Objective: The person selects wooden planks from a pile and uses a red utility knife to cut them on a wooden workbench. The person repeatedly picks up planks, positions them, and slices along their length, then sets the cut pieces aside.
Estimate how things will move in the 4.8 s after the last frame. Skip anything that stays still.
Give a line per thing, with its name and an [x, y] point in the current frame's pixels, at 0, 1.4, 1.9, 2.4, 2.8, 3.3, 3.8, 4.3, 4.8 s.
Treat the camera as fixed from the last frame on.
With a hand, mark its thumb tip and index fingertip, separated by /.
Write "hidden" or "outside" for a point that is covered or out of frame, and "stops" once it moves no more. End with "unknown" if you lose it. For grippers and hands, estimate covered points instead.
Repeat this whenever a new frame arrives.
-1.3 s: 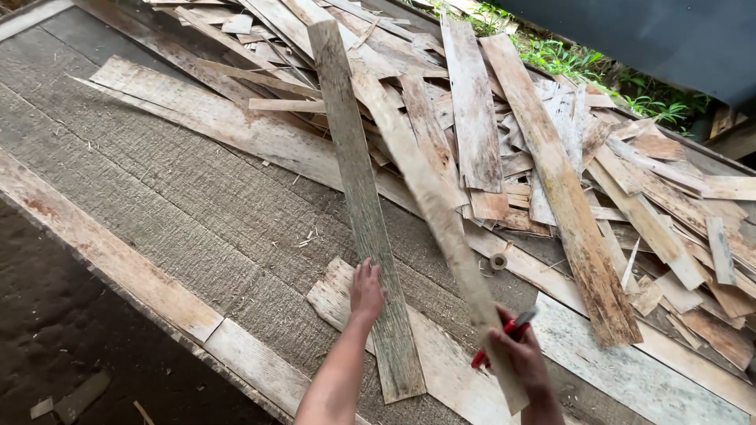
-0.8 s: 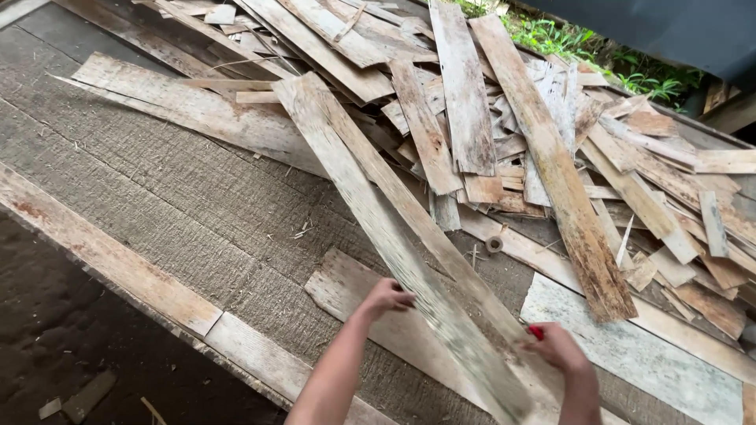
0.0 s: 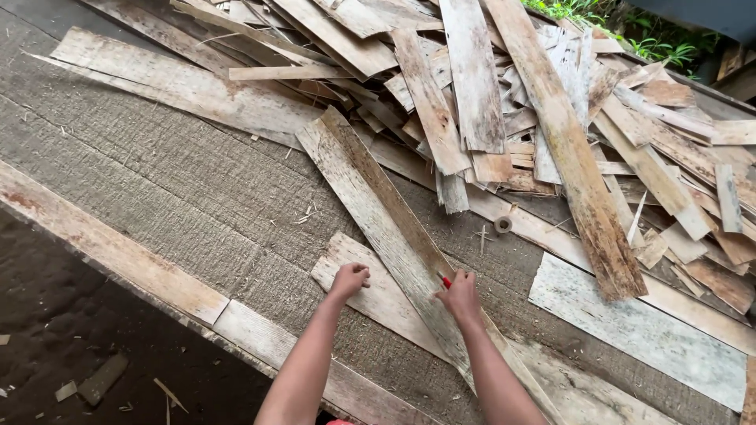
red utility knife: [446, 282] [457, 300] [467, 288] [444, 282] [399, 253] [399, 243] [400, 230] [406, 220] [417, 270]
wide grey-green wooden plank: [392, 269] [393, 273] [403, 295] [416, 320] [392, 298] [394, 300] [394, 294] [397, 298] [397, 304]
narrow tan wooden plank: [435, 262] [419, 268] [434, 276] [448, 301] [425, 281] [423, 272] [418, 263] [416, 251] [428, 299]
left hand: [369, 273]/[370, 270] [373, 265]/[373, 257] [389, 303]/[394, 295] [351, 264]/[345, 253] [364, 272]/[338, 240] [363, 272]/[341, 240] [363, 273]/[340, 237] [365, 273]/[341, 237] [364, 272]/[353, 245]
right hand: [433, 300]/[453, 278] [434, 290]/[447, 297] [459, 304]/[468, 305] [432, 301]/[439, 296] [385, 271]/[398, 248] [393, 264]/[401, 266] [393, 253]/[406, 254] [397, 239]/[405, 242] [402, 299]/[417, 278]

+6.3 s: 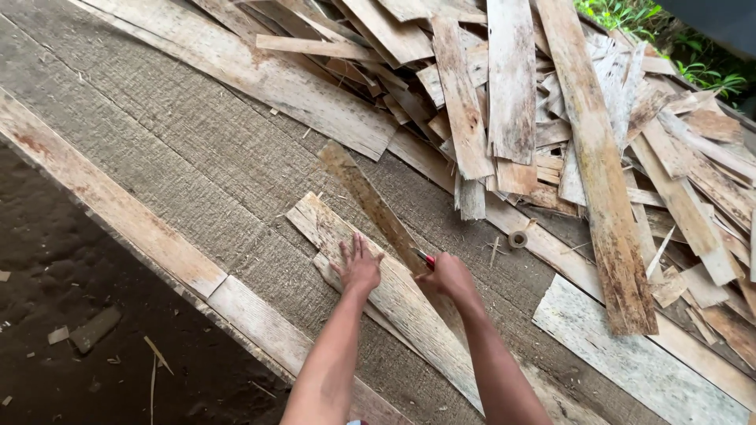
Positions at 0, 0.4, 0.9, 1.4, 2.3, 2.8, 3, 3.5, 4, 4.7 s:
red utility knife: [429, 261] [428, 246] [431, 240] [438, 239] [444, 235] [484, 216] [492, 218] [367, 232] [355, 221] [372, 204]
wide grey-green wooden plank: [408, 314] [410, 308] [411, 309] [408, 308] [404, 305] [405, 308] [407, 310] [386, 296] [381, 292] [380, 292]
narrow tan wooden plank: [437, 290] [432, 274] [439, 267] [445, 267] [445, 256] [476, 226] [485, 229] [408, 273] [404, 267] [394, 259]
left hand: [382, 256]/[361, 240] [376, 271]/[352, 242] [377, 269]/[348, 229] [376, 272]/[343, 231] [349, 259]/[326, 216] [348, 261]/[326, 218] [350, 261]/[328, 218] [351, 256]/[326, 213] [332, 243]/[327, 214] [351, 256]/[328, 214]
right hand: [420, 284]/[432, 285] [414, 272]/[431, 273] [421, 264]/[436, 266] [426, 264]/[441, 264] [433, 261]/[446, 258] [461, 240]/[480, 242] [473, 244]/[479, 241] [360, 237]/[362, 237] [352, 241]/[357, 237] [349, 210]/[355, 212]

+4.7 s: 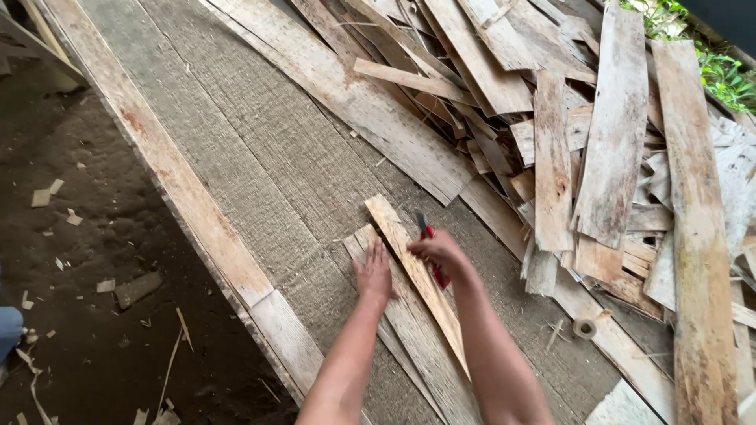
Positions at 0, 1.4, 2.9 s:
red utility knife: [432, 250] [522, 376] outside
wide grey-green wooden plank: [419, 345] outside outside
narrow tan wooden plank: [439, 309] [477, 280] [600, 198]
left hand: [397, 298]/[384, 249] [435, 353]/[443, 319] [431, 400]/[468, 360]
right hand: [407, 250]/[412, 253] [504, 389]/[528, 359] outside

